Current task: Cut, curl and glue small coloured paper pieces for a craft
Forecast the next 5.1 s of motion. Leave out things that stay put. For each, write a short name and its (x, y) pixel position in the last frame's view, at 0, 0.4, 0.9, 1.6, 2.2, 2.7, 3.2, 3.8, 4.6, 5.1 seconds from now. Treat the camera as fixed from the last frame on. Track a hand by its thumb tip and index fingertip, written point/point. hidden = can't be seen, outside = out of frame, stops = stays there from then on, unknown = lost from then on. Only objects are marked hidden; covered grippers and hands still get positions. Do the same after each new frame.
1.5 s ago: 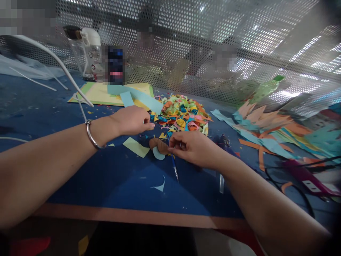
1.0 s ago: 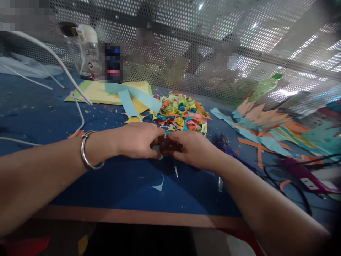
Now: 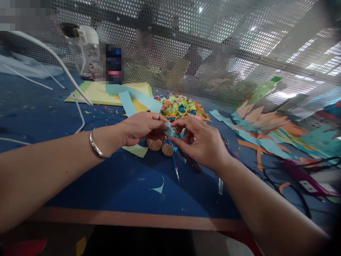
small light blue paper circle: (168, 129) (174, 129) (175, 126) (175, 128) (173, 129) (173, 129) (172, 133) (164, 126) (174, 124) (173, 124)
left hand: (168, 128)/(168, 128) (178, 127)/(175, 133) (176, 131)/(176, 130) (172, 127)/(173, 128) (172, 134)/(170, 134) (172, 133)/(168, 134) (168, 138)/(177, 128) (168, 120)/(166, 122) (174, 122)/(171, 117) (176, 130)/(176, 117)
right hand: (170, 138)/(171, 127) (176, 130)/(177, 135) (175, 129)/(178, 127) (174, 130)/(176, 134) (171, 132)/(179, 139) (172, 131)/(181, 140) (170, 138)/(178, 143) (174, 135)/(170, 130) (175, 130)/(175, 130) (174, 129)/(179, 125)

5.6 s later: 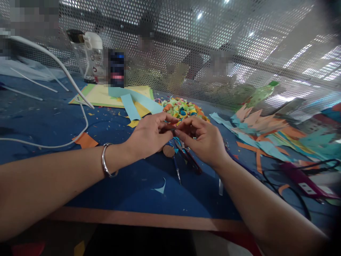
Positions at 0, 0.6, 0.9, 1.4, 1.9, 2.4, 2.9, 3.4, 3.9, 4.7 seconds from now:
small light blue paper circle: (175, 127) (175, 132) (175, 137) (175, 132) (180, 136) (176, 131) (175, 129) (177, 130) (175, 129) (175, 128)
small yellow paper piece: hidden hidden hidden hidden hidden (157, 122) (159, 122) (176, 129) (175, 126) (175, 124)
left hand: (177, 135)/(179, 125) (176, 138)/(175, 140) (176, 143)/(174, 146) (183, 139)/(174, 142) (185, 143)/(180, 147) (155, 119)/(157, 118) (154, 126)/(157, 126) (172, 133)/(173, 130) (176, 132)/(170, 124) (175, 129)/(169, 123)
right hand: (174, 133)/(179, 133) (172, 135)/(179, 135) (176, 139)/(181, 140) (178, 131)/(181, 139) (182, 132)/(185, 139) (180, 128)/(184, 134) (178, 129)/(182, 133) (181, 130)/(182, 134) (179, 131)/(180, 134) (179, 127)/(181, 133)

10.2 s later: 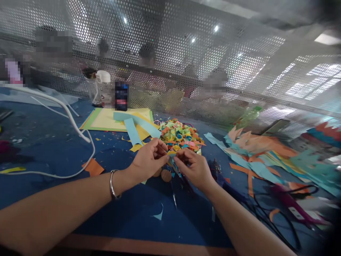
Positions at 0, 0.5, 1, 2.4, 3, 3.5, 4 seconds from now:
small light blue paper circle: (172, 156) (172, 156) (172, 157) (166, 146) (167, 148) (170, 151) (176, 161)
small yellow paper piece: (171, 153) (172, 153) (171, 153) (167, 145) (168, 146) (171, 149) (178, 158)
dark blue hot glue gun: (223, 179) (223, 179) (223, 179) (223, 179) (222, 178) (238, 182) (222, 183)
left hand: (172, 158)/(166, 151) (177, 161)/(167, 158) (175, 158)/(166, 156) (167, 150)/(167, 148) (169, 152)/(169, 148) (171, 154)/(171, 150) (175, 162)/(177, 158)
right hand: (174, 158)/(176, 162) (174, 157)/(176, 161) (175, 157)/(176, 160) (226, 183)/(224, 176) (227, 185)/(225, 178) (228, 192)/(224, 192) (212, 191)/(209, 192)

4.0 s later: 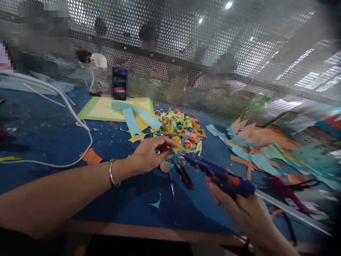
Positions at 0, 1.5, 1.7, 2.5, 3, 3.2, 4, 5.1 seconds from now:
dark blue hot glue gun: (223, 176) (214, 181) (220, 180) (236, 179) (227, 151) (217, 147) (200, 147) (214, 170)
left hand: (173, 153)/(176, 150) (175, 156)/(178, 152) (175, 157)/(178, 153) (176, 155)/(172, 141) (174, 152)/(169, 141) (176, 151)/(169, 142) (179, 158)/(171, 150) (173, 152)/(168, 148)
right hand: (210, 183)/(207, 184) (206, 187)/(208, 191) unknown

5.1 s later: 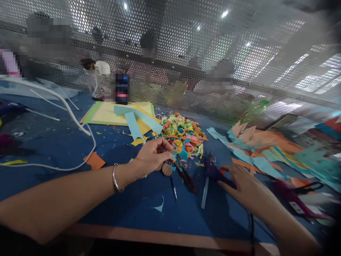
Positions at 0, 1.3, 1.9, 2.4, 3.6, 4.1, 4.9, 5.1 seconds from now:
small light blue paper circle: (174, 154) (177, 157) (177, 157) (176, 157) (177, 156) (178, 154) (174, 164) (174, 162)
dark blue hot glue gun: (216, 173) (230, 185) stops
left hand: (175, 155)/(170, 151) (175, 156)/(173, 153) (177, 159)/(172, 150) (176, 159)/(174, 157) (176, 155)/(176, 148) (178, 155)/(177, 152) (180, 155)/(175, 159) (177, 154)/(175, 159)
right hand: (218, 179)/(219, 169) (181, 157)/(178, 161) (180, 157)/(179, 160) (179, 158)/(176, 162) (182, 156)/(179, 153) (182, 155)/(182, 157) (179, 160)/(179, 162) (179, 160)/(179, 163)

